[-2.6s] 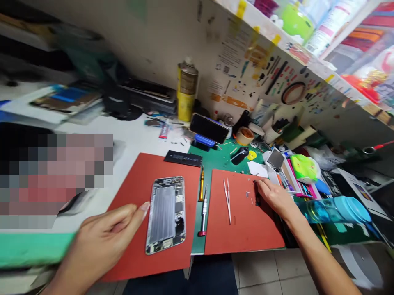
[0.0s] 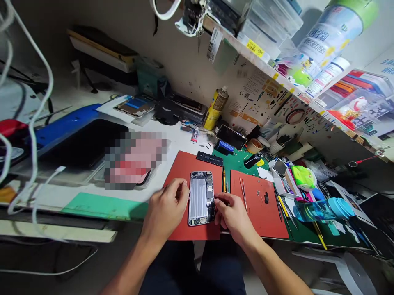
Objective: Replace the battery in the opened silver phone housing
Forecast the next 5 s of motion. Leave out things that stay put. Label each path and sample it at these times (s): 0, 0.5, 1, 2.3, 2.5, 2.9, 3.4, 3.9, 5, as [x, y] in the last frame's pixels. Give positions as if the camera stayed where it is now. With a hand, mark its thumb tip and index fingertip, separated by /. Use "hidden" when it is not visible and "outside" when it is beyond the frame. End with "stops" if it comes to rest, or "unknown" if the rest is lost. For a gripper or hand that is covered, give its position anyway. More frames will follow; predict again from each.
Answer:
opened silver phone housing: [201, 197] [202, 221] outside outside outside outside outside outside outside
left hand: [186, 187]/[187, 187] [178, 196]/[183, 189] [207, 271]/[200, 252] [220, 284]/[221, 265] [222, 278]/[220, 266] [224, 270]/[213, 260] [224, 271]/[216, 271] [224, 271]/[214, 272] [228, 272]/[222, 274]
right hand: [210, 197]/[211, 199] [214, 217]/[211, 225] outside [225, 268]/[222, 269] [228, 265]/[222, 271] [232, 265]/[224, 268] [227, 273]/[219, 270] [229, 276]/[222, 274] [230, 278]/[226, 278]

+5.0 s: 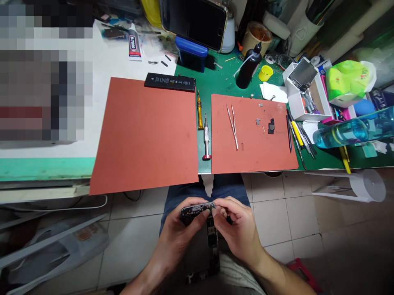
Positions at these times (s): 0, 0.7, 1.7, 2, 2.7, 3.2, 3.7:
opened silver phone housing: [201, 242] [200, 243] [201, 243] [201, 240] [196, 223] [149, 162] [160, 150]
left hand: [210, 208]/[208, 207] [209, 209]/[209, 209] [210, 209]/[211, 209] [209, 206]/[210, 205] [206, 211]/[201, 206] [154, 119]/[144, 116] [143, 118]/[141, 113]
right hand: [215, 211]/[209, 212] [215, 212]/[209, 213] [213, 207]/[210, 211] [214, 210]/[208, 206] [208, 212]/[203, 209] [209, 213]/[207, 224] [236, 167]/[232, 172]

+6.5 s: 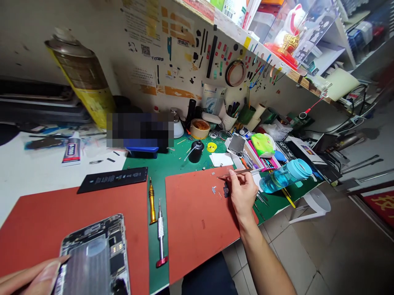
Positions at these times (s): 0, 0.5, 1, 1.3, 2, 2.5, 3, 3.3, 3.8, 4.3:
silver tweezers: hidden [238, 175] [164, 268] outside outside outside outside outside [155, 219] [131, 201]

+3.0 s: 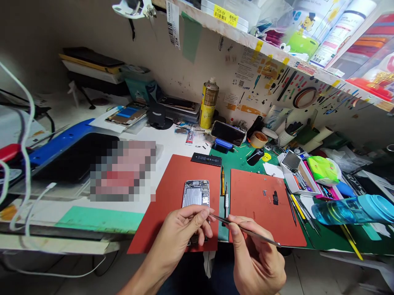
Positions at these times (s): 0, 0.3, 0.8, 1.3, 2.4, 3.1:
opened silver phone housing: [196, 203] [196, 203] [193, 213] [185, 221] [186, 218] [186, 218]
silver tweezers: [245, 230] [245, 231] [237, 185] [218, 171] [210, 174] [210, 174]
left hand: [211, 212]/[215, 214] [213, 212]/[217, 215] [188, 196]/[196, 180] [182, 198]/[193, 186] [189, 204]/[200, 192] [190, 203]/[199, 191]
right hand: [235, 228]/[239, 224] [235, 226]/[240, 224] [230, 186]/[231, 187] [213, 172]/[215, 178] [208, 176]/[206, 181] [208, 177]/[208, 182]

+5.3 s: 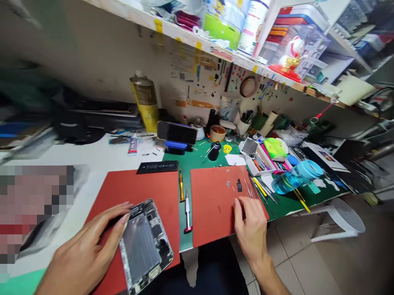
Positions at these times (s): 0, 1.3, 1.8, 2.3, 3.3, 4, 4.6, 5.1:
opened silver phone housing: [145, 245] hidden hidden [144, 246] [135, 252] stops
silver screwdriver with red cap: [188, 213] [247, 186] [247, 175] [216, 176] [141, 201] [138, 204] stops
right hand: [236, 203]/[233, 201] [243, 180]/[252, 175] [247, 172]/[253, 169] [214, 170]/[225, 162] [141, 193]/[153, 183] [138, 197]/[150, 188] stops

